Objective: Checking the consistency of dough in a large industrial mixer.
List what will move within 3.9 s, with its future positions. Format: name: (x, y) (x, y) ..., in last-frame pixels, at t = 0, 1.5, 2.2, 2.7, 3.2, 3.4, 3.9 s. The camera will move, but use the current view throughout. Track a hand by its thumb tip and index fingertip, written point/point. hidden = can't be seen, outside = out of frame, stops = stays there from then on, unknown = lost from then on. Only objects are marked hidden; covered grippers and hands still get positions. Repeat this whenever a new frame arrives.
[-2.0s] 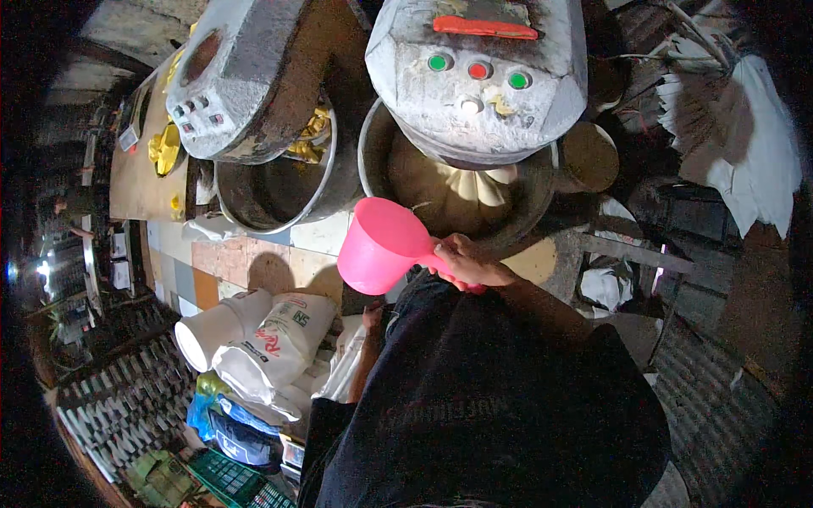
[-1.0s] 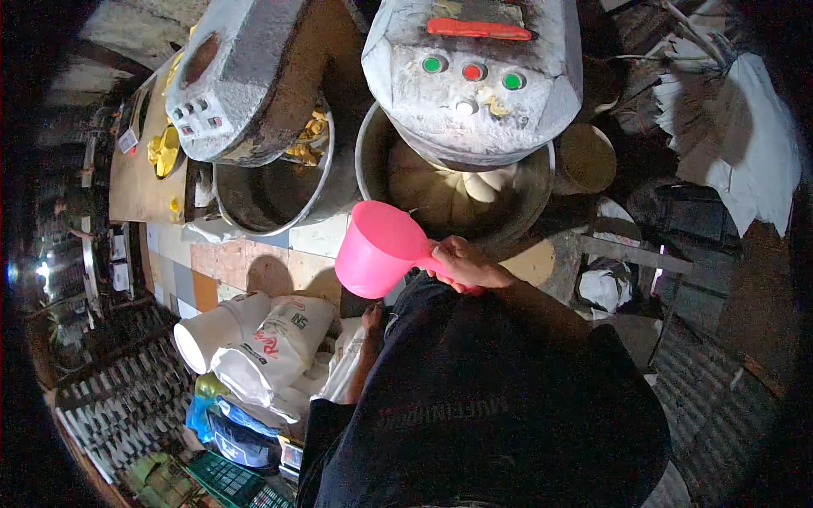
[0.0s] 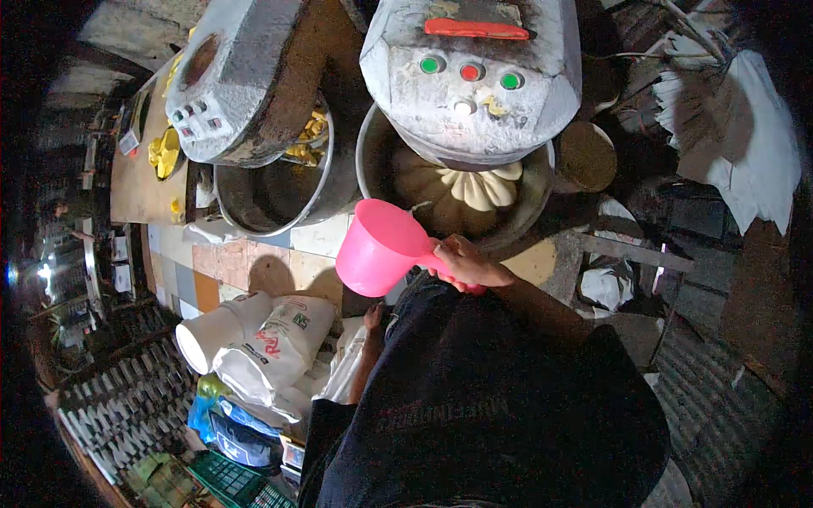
pink plastic dipper: (384, 248) (364, 225) (172, 66) (181, 54) stops
left hand: (382, 298)/(381, 296) (376, 299)/(377, 297) (364, 306)/(364, 307) (330, 312)/(330, 310) (323, 291)/(331, 297) (326, 285)/(329, 291) (415, 272)/(411, 257)
right hand: (432, 244)/(433, 267) (411, 244)/(426, 239) (204, 37)/(220, 47) (194, 30)/(205, 37) (300, 139)/(297, 135) (386, 256)/(381, 246) (473, 245)/(448, 250)

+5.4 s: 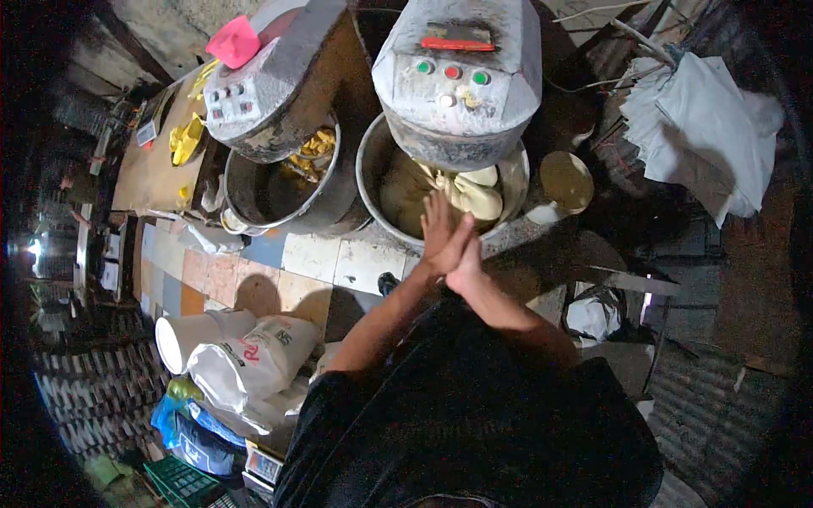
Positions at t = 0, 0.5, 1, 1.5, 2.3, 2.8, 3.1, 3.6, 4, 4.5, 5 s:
left hand: (473, 216)/(439, 189) (378, 204)/(406, 202) (483, 261)/(471, 215) (384, 216)/(394, 211) (476, 259)/(478, 226) (516, 318)/(502, 240) (514, 315)/(497, 234) (519, 335)/(528, 264) (514, 330)/(518, 261) (510, 335)/(517, 270) (506, 328)/(505, 261)
right hand: (469, 214)/(448, 205) (416, 231)/(410, 214) (481, 179)/(462, 185) (428, 234)/(400, 234) (478, 195)/(482, 175) (503, 205)/(464, 203) (494, 210)/(454, 208) (524, 207)/(478, 202) (502, 214)/(461, 209) (515, 219)/(482, 213) (484, 228)/(459, 229)

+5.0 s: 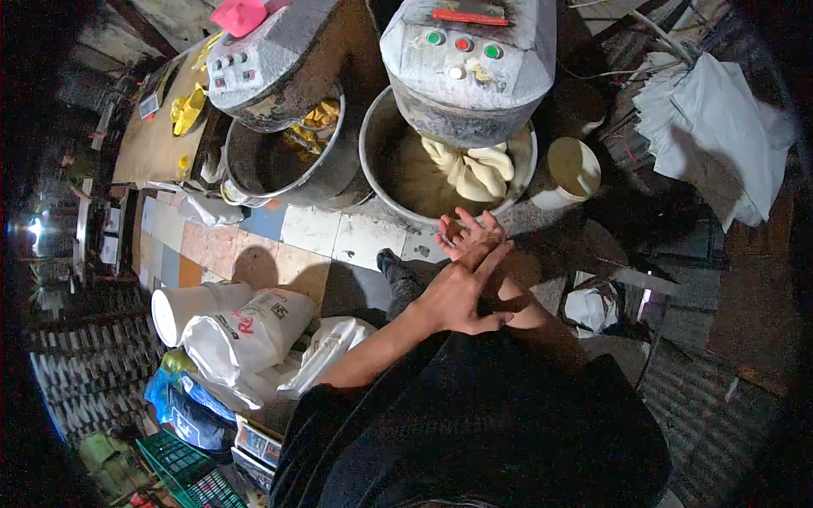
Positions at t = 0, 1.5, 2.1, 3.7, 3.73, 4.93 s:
right hand: (488, 206)/(462, 205) (501, 204)/(476, 201) (492, 203)/(468, 202) (498, 191)/(480, 192) (499, 190)/(482, 191) (489, 190)/(471, 195)

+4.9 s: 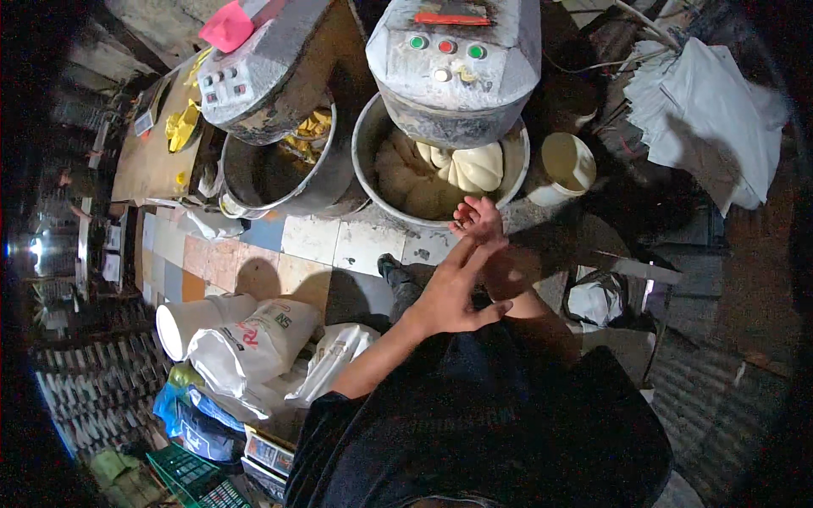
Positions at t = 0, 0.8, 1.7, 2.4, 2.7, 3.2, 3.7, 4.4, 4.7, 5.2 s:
left hand: (506, 304)/(504, 242) (384, 204)/(363, 192) (510, 287)/(500, 236) (519, 303)/(514, 245) (519, 304)/(505, 242) (508, 302)/(493, 237) (505, 293)/(491, 228) (504, 302)/(497, 237) (513, 310)/(509, 243) (511, 310)/(512, 247)
right hand: (483, 190)/(465, 195) (430, 212)/(394, 219) (478, 198)/(468, 201) (502, 187)/(489, 185) (493, 191)/(483, 190) (474, 193)/(471, 200) (461, 216)/(453, 214) (461, 211)/(452, 212) (461, 197)/(460, 206) (466, 195)/(463, 201)

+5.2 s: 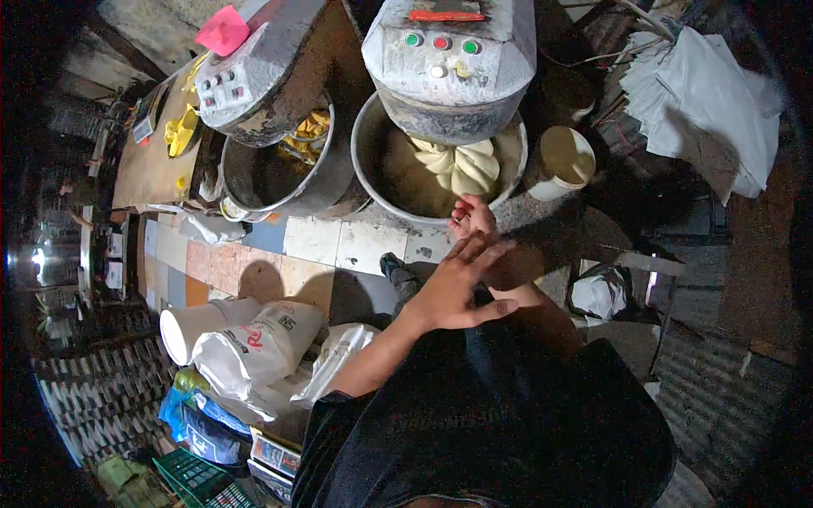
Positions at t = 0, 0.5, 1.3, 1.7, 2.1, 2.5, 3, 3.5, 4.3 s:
left hand: (511, 302)/(509, 239) (448, 230)/(435, 195) (341, 236)/(369, 226) (368, 346)/(366, 345) (368, 331)/(368, 327) (373, 340)/(373, 336) (364, 334)/(361, 338) (365, 341)/(362, 340) (351, 292)/(360, 287)
right hand: (463, 191)/(459, 197) (425, 207)/(394, 212) (494, 253)/(497, 241) (511, 304)/(515, 301) (450, 271)/(452, 263) (490, 305)/(494, 300) (474, 287)/(477, 289) (479, 288)/(484, 289) (384, 285)/(397, 292)

